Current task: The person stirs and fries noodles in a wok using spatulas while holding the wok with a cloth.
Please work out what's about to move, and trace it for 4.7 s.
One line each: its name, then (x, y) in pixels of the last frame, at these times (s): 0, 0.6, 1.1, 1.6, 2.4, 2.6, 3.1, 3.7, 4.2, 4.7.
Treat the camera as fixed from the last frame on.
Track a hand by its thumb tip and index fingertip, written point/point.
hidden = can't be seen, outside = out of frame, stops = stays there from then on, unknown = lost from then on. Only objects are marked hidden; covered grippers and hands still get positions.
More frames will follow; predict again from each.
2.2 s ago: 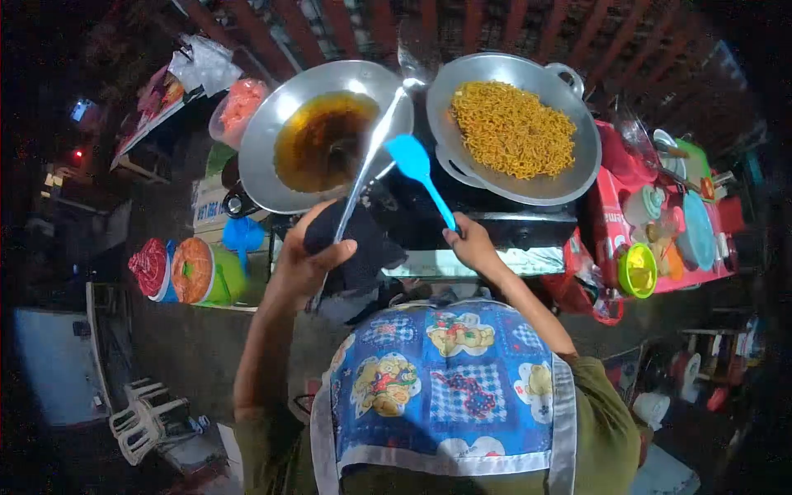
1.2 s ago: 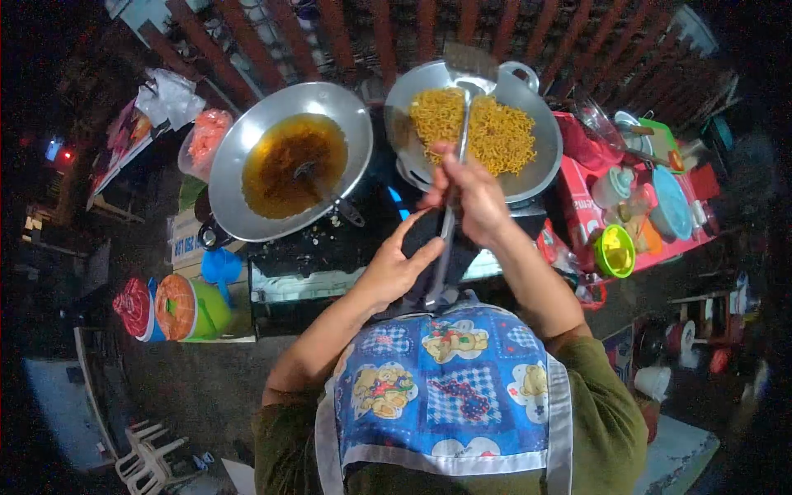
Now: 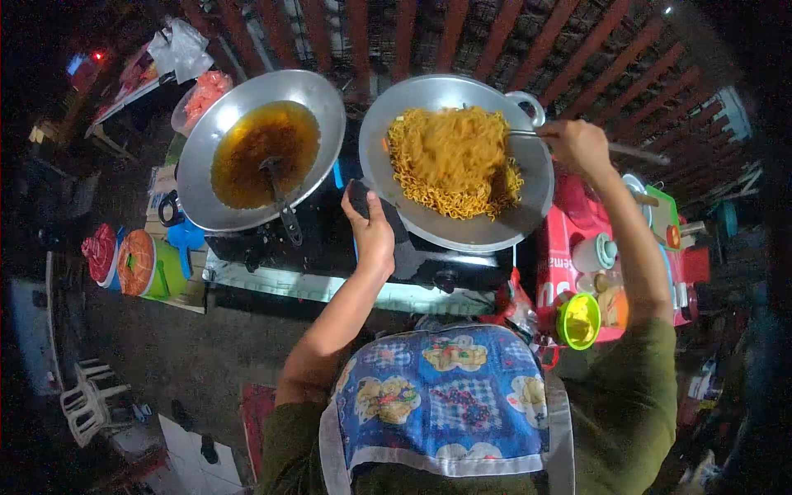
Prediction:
long metal spatula: (563, 137) (502, 127) (563, 99) (529, 156) (548, 112) (502, 148) (555, 107) (514, 155) (543, 102) (510, 151)
dark cloth: (389, 229) (381, 218) (380, 217) (390, 220) (381, 221) stops
fried yellow noodles: (453, 161) (445, 165) (445, 172) (442, 170) (437, 170) (437, 171) (435, 168) (434, 173) (424, 170) (434, 170)
right hand: (548, 139)/(545, 132) (486, 135)/(478, 130) (558, 108)/(552, 110) (508, 160)/(505, 154) (538, 120)/(534, 117) (482, 153)/(477, 148) (546, 117)/(536, 111) (491, 158)/(487, 153) (537, 113)/(531, 107) (493, 154)/(493, 150)

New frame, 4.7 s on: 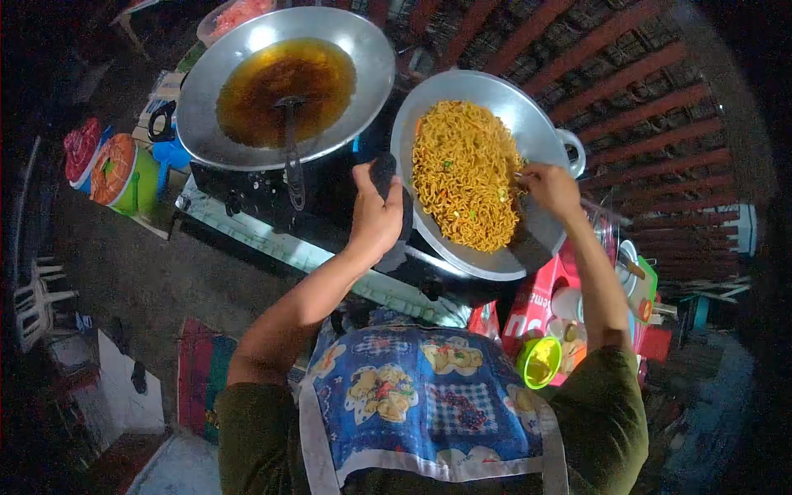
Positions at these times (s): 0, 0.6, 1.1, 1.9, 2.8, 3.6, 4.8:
long metal spatula: (544, 186) (597, 212) (584, 203) (537, 226) (614, 200) (576, 218) (541, 226)
dark cloth: (397, 208) (396, 209) (395, 208) (395, 208) (392, 212) (392, 212) (371, 284)
fried yellow noodles: (465, 174) (470, 176) (474, 166) (471, 166) (477, 170) (498, 166) (493, 173)
left hand: (396, 178)/(376, 164) (395, 178)/(374, 163) (396, 178)/(374, 164) (396, 178)/(375, 168) (404, 186)/(371, 166) (403, 189)/(376, 168) (378, 287)/(370, 247)
right hand: (528, 181)/(529, 177) (572, 217)/(575, 214) (566, 189)/(567, 186) (520, 221)/(521, 218) (602, 197)/(597, 188) (542, 209)/(540, 206) (504, 217)/(508, 218)

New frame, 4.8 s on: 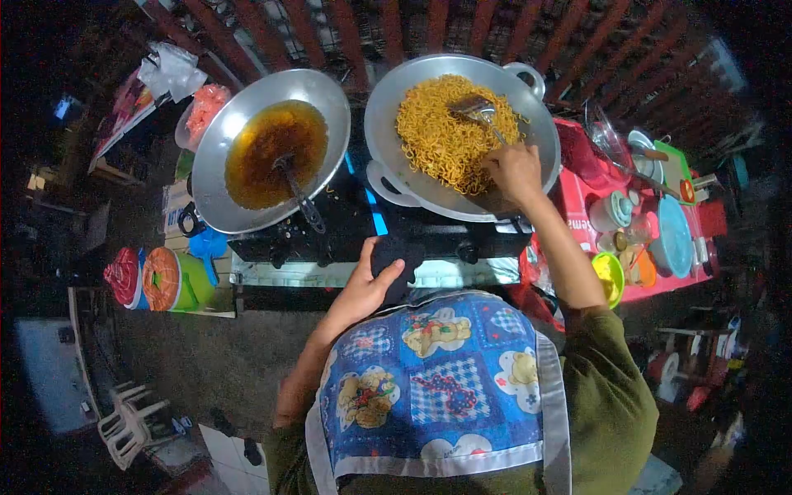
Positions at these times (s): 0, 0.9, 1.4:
long metal spatula: (505, 151) (533, 182) (533, 182)
dark cloth: (397, 262) (429, 271) (447, 270)
fried yellow noodles: (453, 132) (468, 149) (468, 149)
left hand: (401, 261)/(386, 236) (436, 275)/(417, 253) (448, 285)/(437, 260)
right hand: (489, 162)/(494, 162) (500, 134)/(497, 131) (616, 482)/(598, 476)

